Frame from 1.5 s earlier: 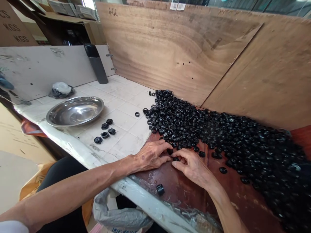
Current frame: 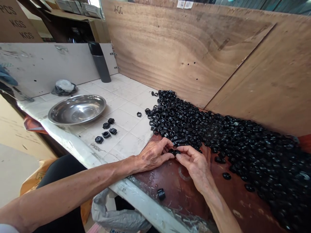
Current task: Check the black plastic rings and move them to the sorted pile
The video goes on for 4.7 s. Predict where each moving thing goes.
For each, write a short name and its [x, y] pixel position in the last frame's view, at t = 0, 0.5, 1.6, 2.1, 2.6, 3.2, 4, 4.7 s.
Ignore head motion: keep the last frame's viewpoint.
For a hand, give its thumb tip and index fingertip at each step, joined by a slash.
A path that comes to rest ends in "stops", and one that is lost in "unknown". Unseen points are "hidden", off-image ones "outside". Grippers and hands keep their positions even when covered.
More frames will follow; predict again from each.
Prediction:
right hand: [176, 154]/[176, 149] [178, 153]/[176, 147] [179, 152]/[177, 161] [179, 153]/[178, 162] [177, 155]/[179, 166] [178, 152]/[176, 159] [175, 154]/[175, 152] [176, 153]/[176, 154]

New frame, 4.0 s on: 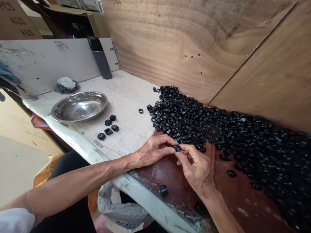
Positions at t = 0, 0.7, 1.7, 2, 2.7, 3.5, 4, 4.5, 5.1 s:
black plastic ring: [164, 190] [164, 190] [164, 190] [136, 165] [144, 167] stops
black plastic ring: [177, 148] [176, 147] [165, 160] hidden hidden hidden hidden hidden hidden
black plastic ring: hidden hidden hidden hidden hidden [170, 141] [176, 146] [180, 146] [183, 145]
left hand: [177, 150]/[178, 147] [177, 152]/[178, 147] [162, 161]/[169, 161] [178, 194]/[172, 184] [179, 163]/[184, 160] [169, 142]/[171, 139] [174, 151]/[178, 144] [178, 150]/[180, 144] [181, 151]/[175, 152]
right hand: [178, 151]/[177, 149] [179, 150]/[178, 151] [179, 153]/[180, 163] [191, 170]/[197, 174] [178, 158]/[184, 163] [180, 155]/[179, 154] [181, 150]/[181, 146] [186, 149]/[184, 145] [187, 148]/[189, 144]

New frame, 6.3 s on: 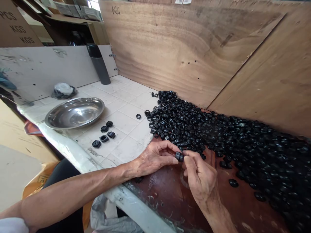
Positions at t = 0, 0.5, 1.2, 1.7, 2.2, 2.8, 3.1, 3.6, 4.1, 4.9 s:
black plastic ring: [179, 157] [177, 153] [149, 148] [132, 145] stops
black plastic ring: hidden hidden [163, 145] [165, 146] [165, 152] [173, 154] [176, 156] [176, 157] [176, 158] [174, 155]
left hand: [181, 161]/[180, 153] [180, 157]/[178, 150] [154, 172]/[155, 175] [163, 149]/[163, 148] [162, 154]/[172, 151] [169, 158]/[175, 150] [173, 160]/[177, 153] [175, 161]/[177, 154] [177, 164]/[178, 155] [175, 160]/[176, 152]
right hand: [187, 157]/[181, 156] [181, 160]/[182, 164] [197, 158]/[199, 161] [197, 160]/[197, 157] [181, 157]/[182, 151] [178, 158]/[177, 153] [180, 158]/[180, 155] [179, 160]/[177, 154] [182, 159]/[178, 155] [178, 163]/[183, 175]

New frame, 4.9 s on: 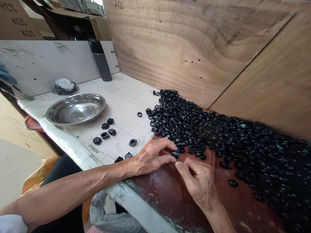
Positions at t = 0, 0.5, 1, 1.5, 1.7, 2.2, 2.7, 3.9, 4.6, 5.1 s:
black plastic ring: [175, 154] [175, 156] [155, 152] [137, 149] stops
black plastic ring: hidden hidden hidden [175, 156] [180, 150] [185, 152] [184, 153] [182, 151] [184, 154] hidden
left hand: [176, 159]/[177, 151] [175, 161]/[177, 156] [161, 151]/[156, 153] [174, 157]/[181, 153] [182, 154]/[182, 148] [184, 155]/[185, 148] [185, 159]/[185, 152] [183, 155]/[182, 150] [186, 159]/[186, 154] unknown
right hand: [178, 162]/[184, 174] [177, 159]/[176, 162] [194, 157]/[193, 153] [185, 157]/[182, 152] [192, 152]/[192, 148] [189, 156]/[186, 150] [188, 155]/[190, 146] [189, 158]/[184, 163] [189, 155]/[186, 152] [192, 152]/[191, 164]

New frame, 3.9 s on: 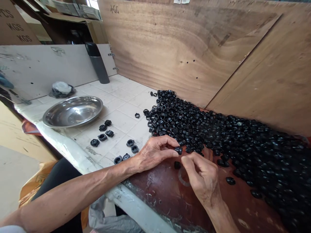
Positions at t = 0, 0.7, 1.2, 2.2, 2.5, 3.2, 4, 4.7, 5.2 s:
black plastic ring: hidden hidden hidden [165, 138] [168, 143] [168, 152] [179, 150] [179, 154] [180, 154]
right hand: [186, 157]/[181, 162] [185, 153]/[183, 151] [188, 151]/[189, 163] [181, 160]/[180, 160] [173, 161]/[173, 149] [178, 156]/[176, 154] [182, 152]/[183, 147] [183, 153]/[182, 163] [185, 153]/[184, 162]

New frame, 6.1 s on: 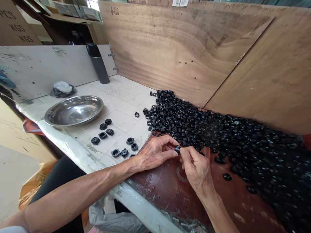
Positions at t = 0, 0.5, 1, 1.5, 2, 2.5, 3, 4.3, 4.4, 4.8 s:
black plastic ring: hidden hidden hidden hidden hidden hidden [179, 157] [175, 153] [179, 152] [181, 148]
black plastic ring: hidden hidden hidden hidden hidden [199, 154] [187, 154] [185, 154] [186, 153] [189, 151]
left hand: [180, 153]/[179, 148] [182, 152]/[179, 148] [175, 155]/[182, 151] [154, 159]/[154, 161] [136, 123]/[131, 121] [167, 128]/[160, 124] [177, 148]/[177, 137] [179, 158]/[180, 152] [181, 158]/[181, 150] [184, 154]/[180, 147]
right hand: [182, 150]/[180, 155] [180, 152]/[179, 151] [180, 147]/[179, 157] [180, 149]/[179, 159] [182, 152]/[181, 156] [195, 155]/[195, 150] [188, 156]/[184, 152] [182, 155]/[184, 152] [183, 154]/[184, 151] [189, 152]/[188, 147]

